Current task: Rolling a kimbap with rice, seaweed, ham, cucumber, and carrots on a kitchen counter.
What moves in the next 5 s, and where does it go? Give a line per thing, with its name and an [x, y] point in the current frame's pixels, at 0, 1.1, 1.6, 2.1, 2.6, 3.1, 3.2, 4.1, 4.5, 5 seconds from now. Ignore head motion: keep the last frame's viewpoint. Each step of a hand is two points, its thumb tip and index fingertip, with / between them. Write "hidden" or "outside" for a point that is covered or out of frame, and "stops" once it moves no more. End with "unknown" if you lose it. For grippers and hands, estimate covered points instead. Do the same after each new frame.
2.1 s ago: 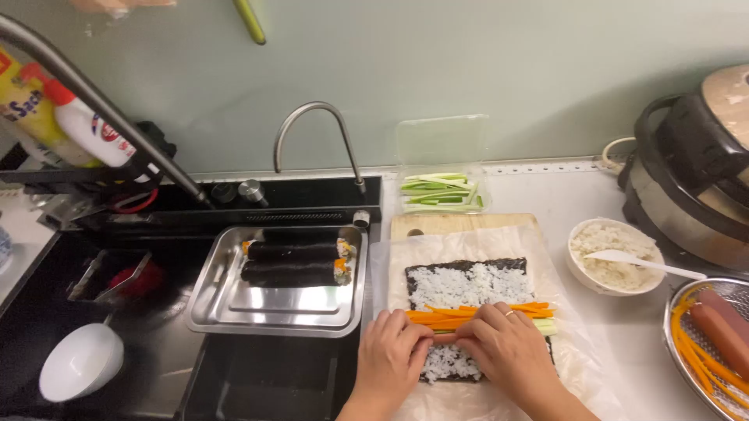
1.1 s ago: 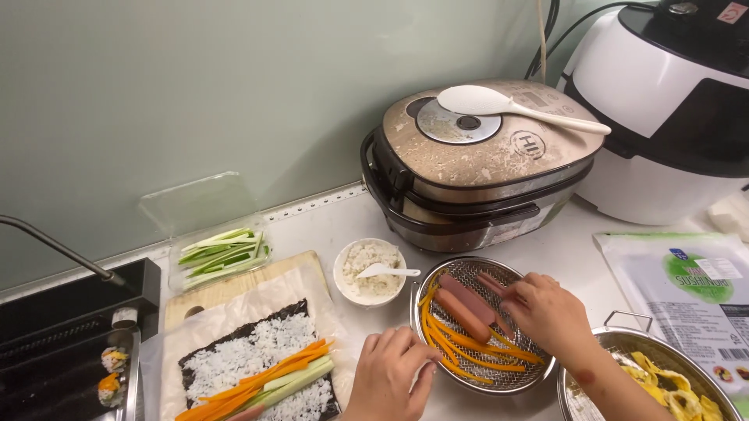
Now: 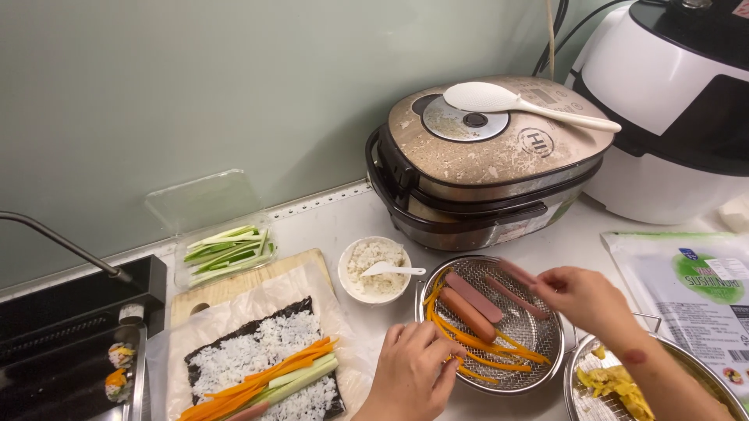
pink ham strip: [247, 413] [247, 413] [247, 413] [247, 413] [247, 413] [247, 413] [247, 413] [271, 400] [267, 404] [242, 418]
pink ham strip: [522, 276] [509, 286] [365, 383] [304, 385] [306, 380] [300, 382] [302, 382] [294, 392] [281, 403] [272, 408]
left hand: [450, 365]/[458, 356] [455, 358]/[455, 325] [352, 403]/[355, 380] [288, 404]/[291, 386] [286, 405]/[281, 391] [288, 404]/[287, 386] [290, 406]/[282, 387] outside outside outside
right hand: [534, 288]/[540, 285] [527, 292]/[519, 279] [387, 391]/[373, 372] [325, 387]/[319, 370] [327, 383]/[332, 359] [312, 382]/[328, 363] [318, 384]/[327, 365] [303, 394]/[307, 371] [295, 407]/[277, 387] [285, 414]/[270, 402]

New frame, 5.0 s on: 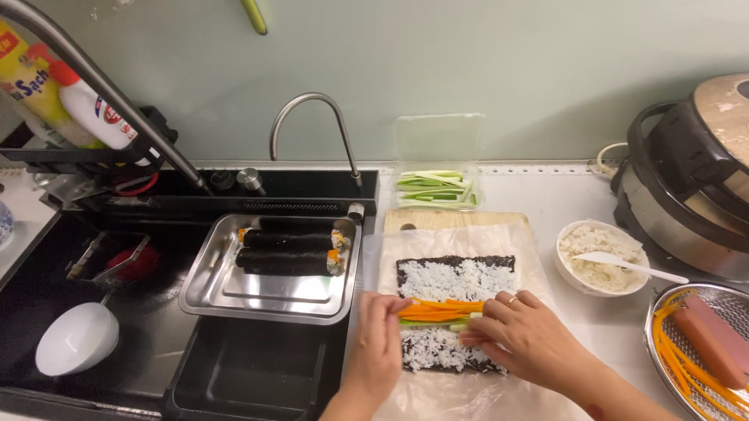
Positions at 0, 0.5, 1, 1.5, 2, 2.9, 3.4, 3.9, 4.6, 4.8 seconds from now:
pink ham strip: [426, 332] [409, 332] [405, 331] [401, 330] [420, 328] [422, 333] stops
pink ham strip: [472, 336] [480, 344] [477, 339] hidden hidden [512, 331] [498, 331] [496, 329] [491, 331] [491, 331]
left hand: [396, 314]/[404, 309] [478, 354]/[469, 340] [479, 350]/[462, 332] [404, 343]/[399, 327] [410, 333]/[403, 327] [503, 340]/[514, 312] [476, 335]/[478, 324] [478, 338]/[477, 325] outside outside
right hand: [483, 347]/[472, 330] [484, 352]/[485, 339] [496, 356]/[491, 335] [419, 342]/[417, 320] [450, 337]/[452, 325] [532, 330]/[528, 321] [517, 334]/[520, 321] [522, 332]/[531, 327] outside outside

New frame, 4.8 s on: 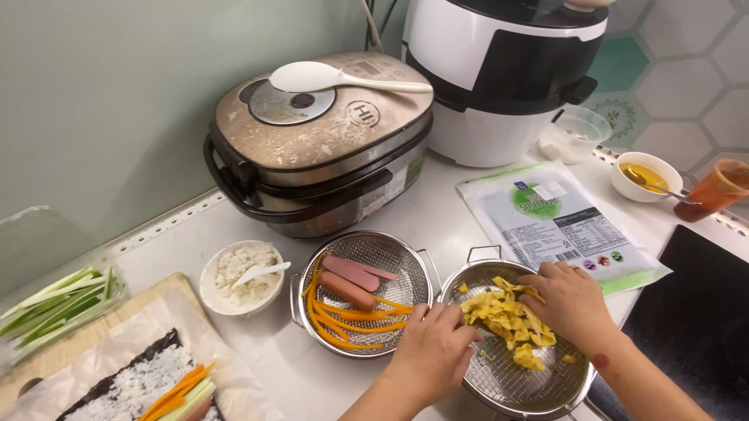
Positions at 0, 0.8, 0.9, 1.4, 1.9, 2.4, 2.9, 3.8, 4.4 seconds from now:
yellow omelette strip: [518, 290] [370, 323] [322, 342] [185, 417] [185, 409] stops
yellow omelette strip: hidden hidden hidden hidden hidden [534, 308] [534, 306] [192, 414] outside
left hand: [470, 353]/[476, 342] [363, 324]/[363, 303] [311, 342]/[308, 331] outside outside/[171, 405] [436, 358]/[438, 348] [461, 367]/[465, 356] outside outside
right hand: [523, 298]/[520, 278] [377, 308]/[372, 305] [329, 336]/[317, 322] [218, 392]/[210, 392] [220, 398]/[208, 375] [531, 311]/[525, 299] [536, 308]/[539, 305] outside outside

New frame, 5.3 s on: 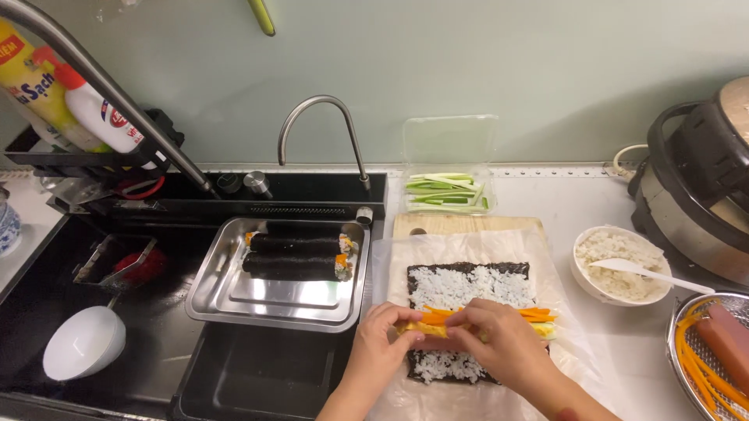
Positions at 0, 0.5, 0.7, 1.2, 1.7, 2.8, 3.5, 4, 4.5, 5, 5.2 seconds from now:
yellow omelette strip: [428, 330] [437, 332] [414, 316] stops
wide yellow omelette strip: hidden hidden hidden outside outside [518, 326] [490, 317] [496, 314] [508, 313] [453, 320] [441, 319]
left hand: [421, 337]/[417, 320] [437, 340]/[434, 320] [534, 347]/[540, 329] outside outside [478, 336]/[486, 321] [445, 323]/[454, 315] [473, 330]/[465, 309] [496, 328]/[502, 312] [415, 318]/[417, 304] [422, 328]/[421, 309]
right hand: [453, 331]/[450, 324] [473, 336]/[477, 323] [613, 335]/[623, 320] outside outside [572, 328]/[569, 313] [531, 314]/[528, 297] [525, 326]/[521, 292] [534, 323]/[527, 310] [486, 333]/[477, 310] [458, 334]/[452, 306]

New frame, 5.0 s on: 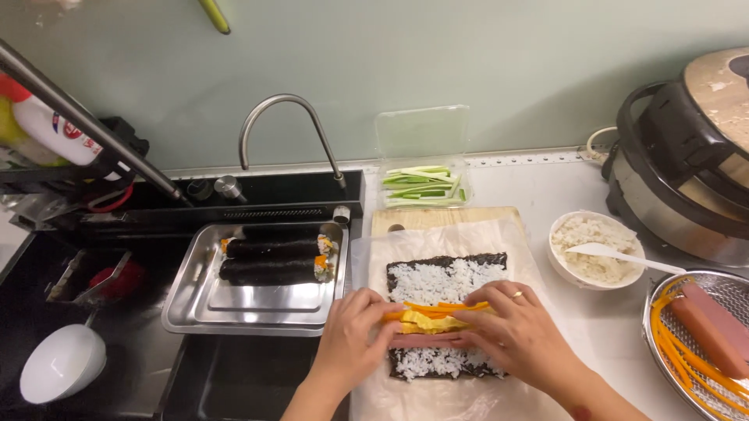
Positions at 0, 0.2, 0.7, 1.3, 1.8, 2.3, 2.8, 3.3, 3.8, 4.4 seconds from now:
wide yellow omelette strip: [435, 323] [424, 323] [489, 313] [489, 313] [489, 313] [489, 313] [489, 313] [489, 313] [489, 313] [499, 309]
small yellow omelette piece: hidden hidden hidden outside outside [486, 329] [471, 318] [431, 312] stops
left hand: [395, 325]/[398, 310] [403, 335]/[402, 316] [477, 332]/[481, 314] outside outside [465, 331]/[470, 325] [465, 332]/[458, 327] [466, 356]/[466, 336] [489, 372]/[485, 350] [487, 365]/[484, 308]
right hand: [469, 336]/[458, 312] [440, 340]/[433, 310] [669, 317]/[663, 296] outside outside [491, 334]/[491, 327] [479, 338]/[487, 327] [520, 378]/[522, 355] [530, 337]/[528, 305] [521, 322]/[519, 302]

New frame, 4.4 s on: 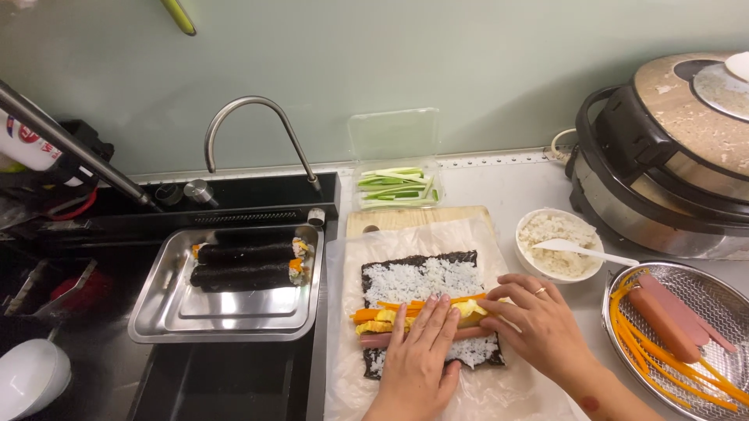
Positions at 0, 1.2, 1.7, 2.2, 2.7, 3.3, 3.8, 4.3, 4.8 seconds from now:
wide yellow omelette strip: [467, 310] [438, 320] [436, 305] hidden hidden hidden hidden hidden hidden
left hand: [456, 367]/[452, 310] [432, 354]/[423, 308] [425, 317]/[427, 305] [423, 299]/[416, 307] [421, 284]/[417, 289] [416, 286]/[408, 292] [408, 289]/[402, 293] [395, 287]/[386, 280] [429, 328]/[406, 279]
right hand: [488, 322]/[485, 302] [454, 358]/[449, 301] [456, 317]/[448, 302] [463, 298]/[448, 290] [457, 282]/[454, 283] [440, 292]/[439, 273] [427, 321]/[426, 281] [428, 320]/[426, 280] [435, 318]/[429, 276]

